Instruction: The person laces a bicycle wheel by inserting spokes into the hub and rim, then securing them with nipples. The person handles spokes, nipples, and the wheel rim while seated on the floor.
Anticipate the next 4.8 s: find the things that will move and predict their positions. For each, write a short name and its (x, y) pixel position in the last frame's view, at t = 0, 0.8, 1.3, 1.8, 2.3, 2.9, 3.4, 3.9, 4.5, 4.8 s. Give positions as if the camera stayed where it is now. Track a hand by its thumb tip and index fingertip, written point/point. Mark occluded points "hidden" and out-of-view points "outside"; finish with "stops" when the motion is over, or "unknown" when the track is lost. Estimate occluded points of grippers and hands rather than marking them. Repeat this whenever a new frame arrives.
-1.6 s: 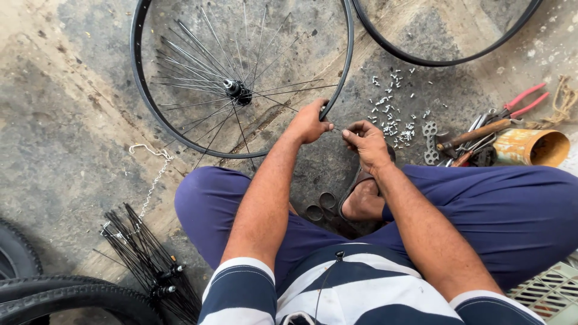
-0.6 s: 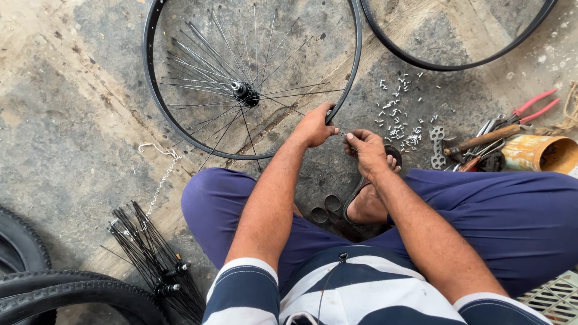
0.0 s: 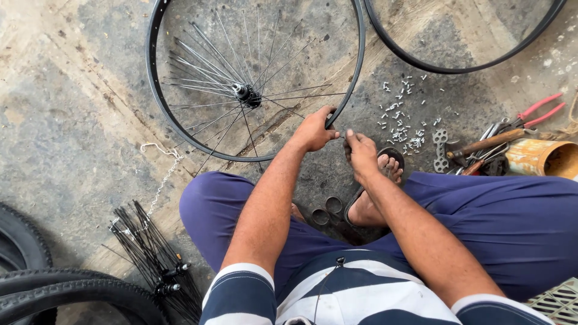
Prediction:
partly laced black bicycle wheel: (252, 79) (251, 79) (259, 76) (261, 86) (262, 91) (260, 94) (263, 94) (267, 90) stops
left hand: (339, 135)/(333, 108) (338, 136)/(332, 110) (349, 132)/(334, 114) (251, 126)/(250, 124) (247, 129)/(247, 127) (278, 129)/(272, 126) (287, 135)/(274, 131) (312, 124)/(314, 125) (343, 144)/(343, 148) (355, 127)/(355, 135)
right hand: (350, 124)/(344, 140) (349, 125)/(344, 143) (348, 110)/(340, 124) (341, 114)/(341, 128) (341, 128)/(340, 141) (340, 133)/(339, 145) (341, 128)/(343, 140) (342, 137)/(347, 134) (360, 107)/(366, 111) (403, 104)/(398, 100)

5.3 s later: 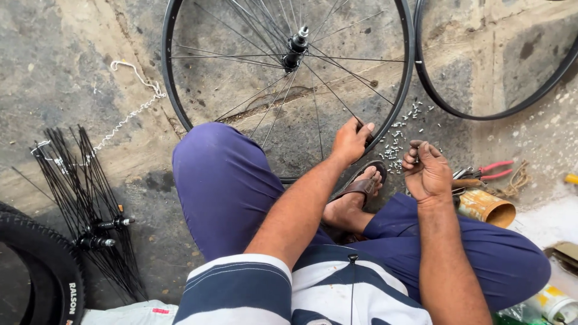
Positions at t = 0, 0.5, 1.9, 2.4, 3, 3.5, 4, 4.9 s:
partly laced black bicycle wheel: (292, 58) (292, 54) (283, 53) (283, 52) (281, 52) (286, 53) (293, 56) (294, 53)
handful of silver spoke nipples: (415, 158) (408, 163) hidden hidden hidden hidden hidden (407, 129)
left hand: (373, 125)/(365, 131) (372, 124)/(364, 131) (355, 115)/(353, 123) (354, 113)/(352, 122) (350, 115)/(348, 123) (354, 116)/(346, 118) (355, 133)/(344, 135) (364, 119)/(356, 124)
right hand: (424, 144)/(414, 144) (409, 145)/(406, 145) (377, 124)/(366, 134) (376, 123)/(363, 135) (376, 124)/(362, 137) (363, 120)/(360, 123) (388, 113)/(388, 116) (408, 115)/(406, 113)

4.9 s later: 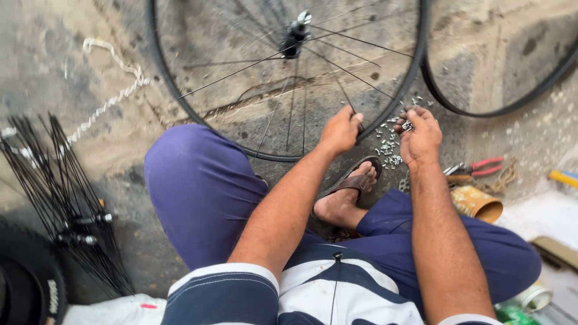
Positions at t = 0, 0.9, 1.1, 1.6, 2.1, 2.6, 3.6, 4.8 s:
partly laced black bicycle wheel: (292, 38) (287, 30) (287, 32) (286, 32) (286, 33) (286, 34) (292, 31) (294, 26)
left hand: (363, 113)/(354, 118) (355, 109)/(351, 116) (355, 109)/(351, 117) (354, 110)/(350, 118) (354, 111)/(350, 118) (354, 111)/(350, 118) (282, 80)/(271, 59) (298, 62)/(291, 73)
right hand: (409, 111)/(407, 108) (371, 131)/(372, 126) (368, 132)/(369, 128) (374, 124)/(364, 133) (374, 125)/(361, 136) (378, 125)/(363, 137) (346, 125)/(349, 134) (367, 108)/(368, 113)

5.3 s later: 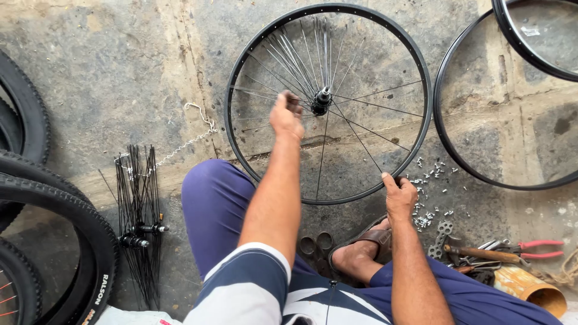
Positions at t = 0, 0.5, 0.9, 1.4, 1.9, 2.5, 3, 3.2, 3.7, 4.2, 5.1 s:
handful of silver spoke nipples: hidden hidden (404, 195) (417, 208) (412, 213) (401, 208) hidden hidden hidden hidden hidden
left hand: (280, 87)/(287, 87) (328, 162)/(318, 166) (362, 182)/(360, 185) (388, 174)/(385, 180) (391, 174)/(388, 180) (386, 166)/(385, 176) (388, 168)/(384, 172) (388, 170)/(384, 175) (385, 171)/(382, 177) (384, 170)/(380, 176) (381, 169)/(376, 177)
right hand: (384, 171)/(386, 176) (384, 170)/(386, 175) (409, 178)/(403, 178) (421, 194)/(421, 194) (413, 196)/(415, 195) (400, 191)/(401, 187) (398, 186)/(398, 183) (396, 183)/(397, 180) (399, 177)/(390, 187) stops

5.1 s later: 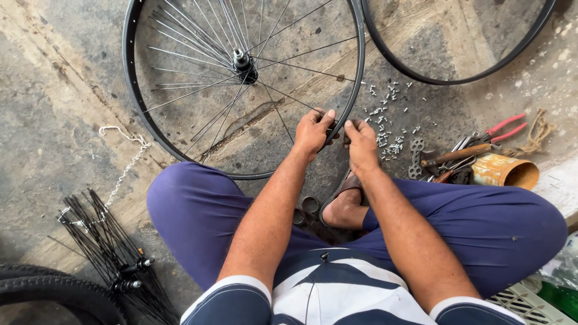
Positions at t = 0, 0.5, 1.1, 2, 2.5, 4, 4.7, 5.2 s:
partly laced black bicycle wheel: (244, 68) (243, 68) (248, 64) (263, 62) (259, 63) (253, 65) stops
handful of silver spoke nipples: hidden hidden hidden (386, 138) (367, 146) hidden hidden hidden
left hand: (333, 110)/(332, 120) (329, 108)/(330, 118) (313, 121)/(299, 107) (354, 119)/(349, 121) (350, 112)/(347, 115) (341, 113)/(337, 116) (339, 114)/(335, 117) (336, 112)/(334, 116)
right hand: (351, 110)/(344, 122) (353, 113)/(343, 119) (350, 113)/(348, 110) (382, 121)/(377, 116) (361, 123)/(364, 122) (359, 115)/(350, 129) (356, 118)/(349, 131) (352, 122)/(348, 129)

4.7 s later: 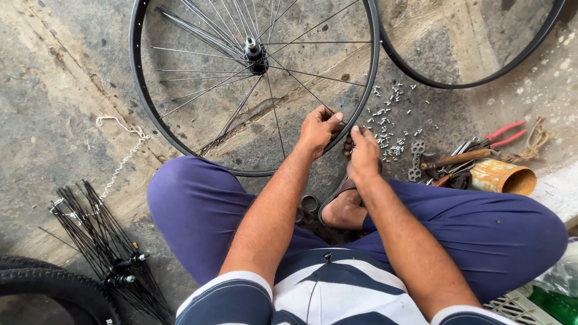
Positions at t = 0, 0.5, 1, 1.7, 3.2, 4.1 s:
left hand: (342, 112)/(338, 115) (339, 110)/(336, 114) (340, 112)/(336, 114) (309, 93)/(303, 88) (237, 45)/(233, 45) (329, 115)/(328, 119)
right hand: (359, 117)/(351, 130) (355, 121)/(351, 128) (357, 120)/(349, 128) (352, 106)/(343, 116) (332, 128)/(341, 126) (331, 124)/(338, 121)

